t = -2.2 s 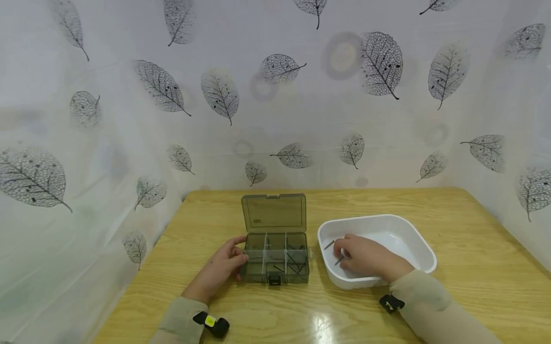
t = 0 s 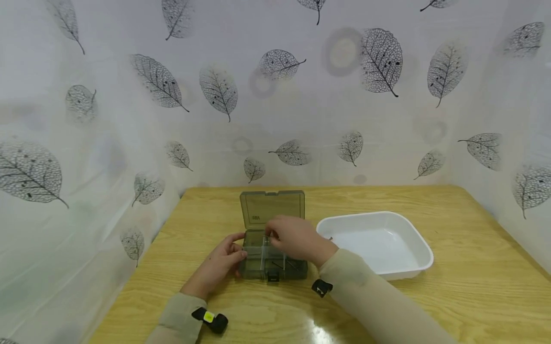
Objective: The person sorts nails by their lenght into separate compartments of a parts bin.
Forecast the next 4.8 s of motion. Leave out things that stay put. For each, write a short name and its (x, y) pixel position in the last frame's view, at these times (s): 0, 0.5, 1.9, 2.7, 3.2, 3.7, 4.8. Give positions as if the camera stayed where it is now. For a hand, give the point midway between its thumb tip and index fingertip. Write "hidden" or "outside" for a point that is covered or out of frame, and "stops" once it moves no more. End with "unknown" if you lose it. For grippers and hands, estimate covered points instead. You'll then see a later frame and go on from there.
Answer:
small dark nail: (267, 239) hidden (257, 244) stops
small dark nail: (329, 240) (329, 240) (329, 240) (336, 253) (336, 252) (333, 239) (263, 235)
right hand: (267, 237) (258, 237) (330, 244) (337, 254) (338, 251) (329, 242) (261, 238)

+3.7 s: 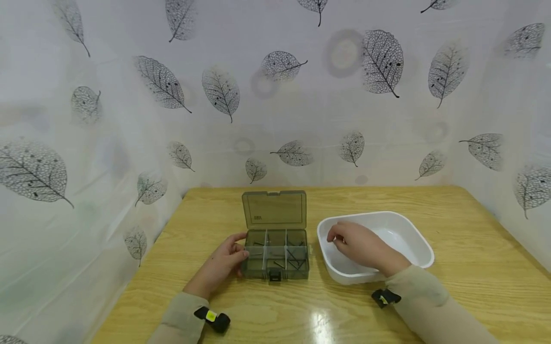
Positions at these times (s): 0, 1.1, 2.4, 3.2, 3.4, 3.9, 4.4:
translucent gray parts bin lid: (275, 208) (275, 208) (275, 208) (275, 208) (275, 208) (274, 212) (276, 242)
small dark nail: (335, 239) (265, 235) hidden hidden hidden hidden hidden
left hand: (247, 243) (247, 243) (247, 242) (241, 210) (242, 203) (244, 208) (261, 244)
right hand: (331, 241) (263, 237) (288, 235) (305, 201) (303, 200) (302, 209) (287, 249)

